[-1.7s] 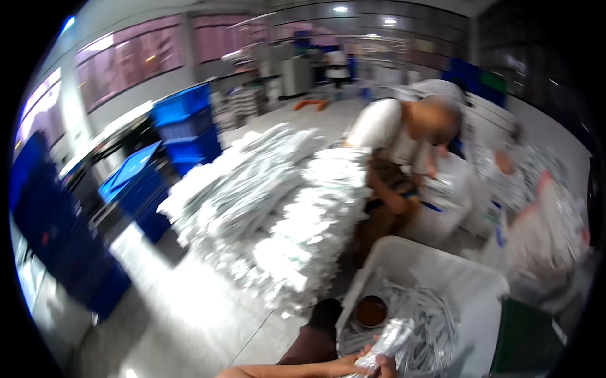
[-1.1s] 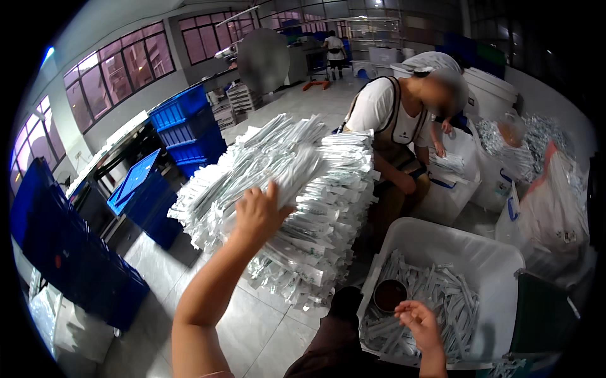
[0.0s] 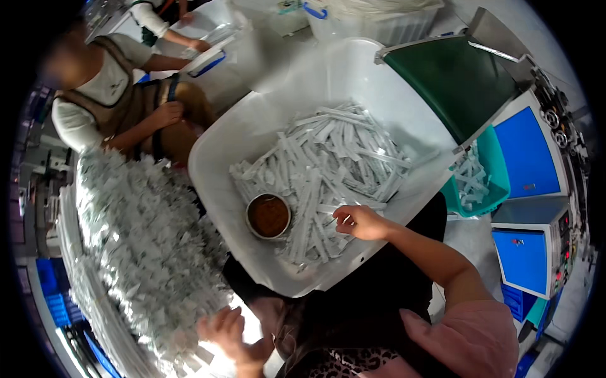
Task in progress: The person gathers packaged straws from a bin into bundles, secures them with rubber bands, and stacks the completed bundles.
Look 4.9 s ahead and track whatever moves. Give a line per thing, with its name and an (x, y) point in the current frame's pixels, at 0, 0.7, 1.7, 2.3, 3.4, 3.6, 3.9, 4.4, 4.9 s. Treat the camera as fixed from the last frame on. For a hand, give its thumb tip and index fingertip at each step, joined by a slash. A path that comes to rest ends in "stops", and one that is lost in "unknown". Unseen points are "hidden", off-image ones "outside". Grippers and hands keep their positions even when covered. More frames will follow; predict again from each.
bundle of white wrapped straws: hidden hidden hidden hidden (368, 180) (396, 181) (381, 174) (325, 254) (313, 279)
left hand: (252, 328)/(238, 320) (310, 295)/(305, 287) (311, 300)/(308, 293) (319, 293)/(314, 288) (317, 292)/(314, 286) (319, 282)/(314, 275) (347, 238)/(342, 230) (316, 249)/(345, 222) (306, 285)/(330, 260)
right hand: (340, 229)/(339, 222) (357, 153)/(366, 157) (352, 211)/(359, 211) (350, 208)/(352, 207) (356, 188)/(360, 178) (378, 190)/(385, 179) (392, 198)/(401, 179) (325, 305)/(315, 291) (279, 255)/(282, 184)

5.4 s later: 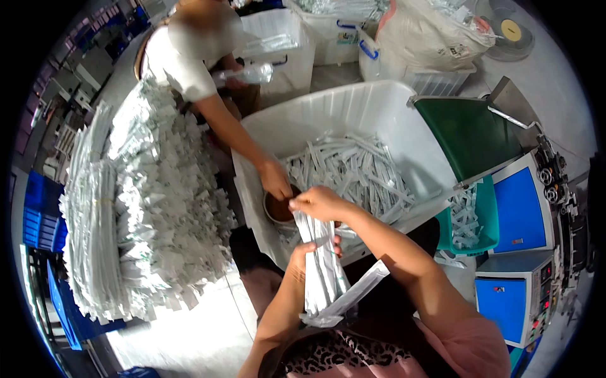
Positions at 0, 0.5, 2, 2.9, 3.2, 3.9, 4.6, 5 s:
bundle of white wrapped straws: (320, 260) (308, 250) (304, 235) (271, 227) (285, 229) (295, 240) (281, 240) (272, 244)
left hand: (315, 247)/(334, 226) (302, 240)/(320, 224) (310, 239)/(319, 237) (288, 228)/(292, 230) (291, 237)/(296, 235) (293, 235)/(306, 229) (286, 243)/(296, 232) (281, 239)/(282, 230)
right hand: (293, 203)/(291, 204) (303, 306)/(309, 260) (280, 208)/(279, 211) (293, 212)/(292, 211) (336, 209)/(337, 208) (354, 269)/(361, 269) (285, 212)/(284, 211) (293, 213)/(292, 211)

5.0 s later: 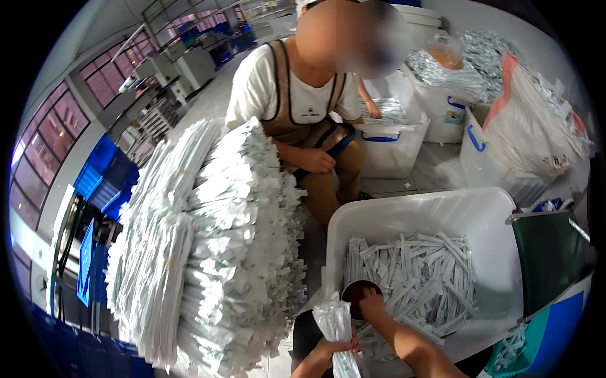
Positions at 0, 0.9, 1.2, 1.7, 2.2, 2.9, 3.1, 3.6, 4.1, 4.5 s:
bundle of white wrapped straws: (338, 340) (369, 362) (379, 367) (402, 365) (214, 328) (130, 275) stops
tan rubber band: hidden outside outside outside (186, 366) hidden hidden hidden hidden hidden
left hand: (351, 345)/(354, 333) outside/(389, 366) outside/(398, 374) outside outside/(176, 348) (100, 255)/(106, 252) (173, 332)/(165, 309) (359, 348)/(361, 335) (360, 335)/(362, 323) (359, 336)/(362, 326)
right hand: (365, 304)/(364, 302) (425, 363)/(432, 369) (410, 362)/(414, 338) outside/(405, 339) outside/(300, 357) (397, 321)/(402, 313) (435, 312)/(440, 307) (442, 264)/(447, 278) (418, 241)/(442, 253) (434, 248)/(450, 256)

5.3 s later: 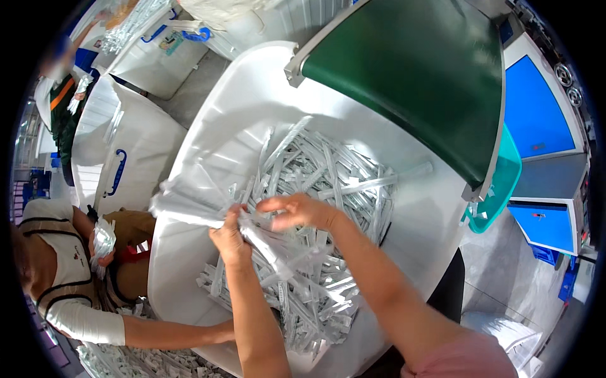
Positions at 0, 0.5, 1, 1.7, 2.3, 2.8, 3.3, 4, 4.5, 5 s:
thick bunch of white wrapped straws: (237, 225) (280, 288) (224, 347) (229, 377) outside outside outside outside outside outside
left hand: (235, 206)/(232, 204) (182, 341)/(183, 311) outside/(250, 377) (274, 377)/(215, 340) outside/(196, 357) outside/(174, 360) outside/(225, 369) outside outside/(297, 362) outside/(280, 370)
right hand: (276, 224)/(262, 206) (347, 185)/(365, 159) (346, 189)/(353, 174) (290, 237)/(281, 207) outside/(227, 350) (265, 325)/(257, 298) outside outside outside/(337, 376) outside/(334, 373)

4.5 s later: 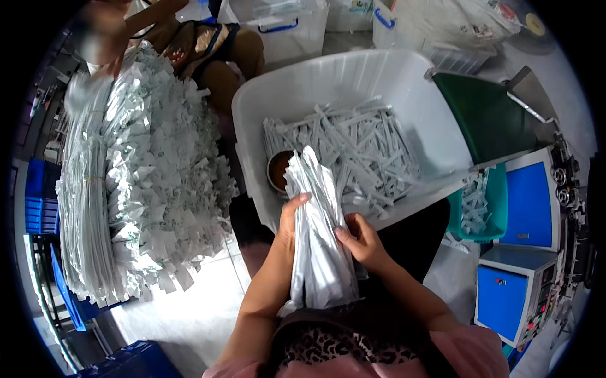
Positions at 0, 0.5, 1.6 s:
thick bunch of white wrapped straws: (317, 232) (308, 241) (319, 224)
left hand: (304, 197)/(323, 189) (289, 200)/(302, 188) (305, 193)/(323, 180)
right hand: (338, 233)/(341, 226) (340, 211)/(345, 215) (321, 261)/(314, 227)

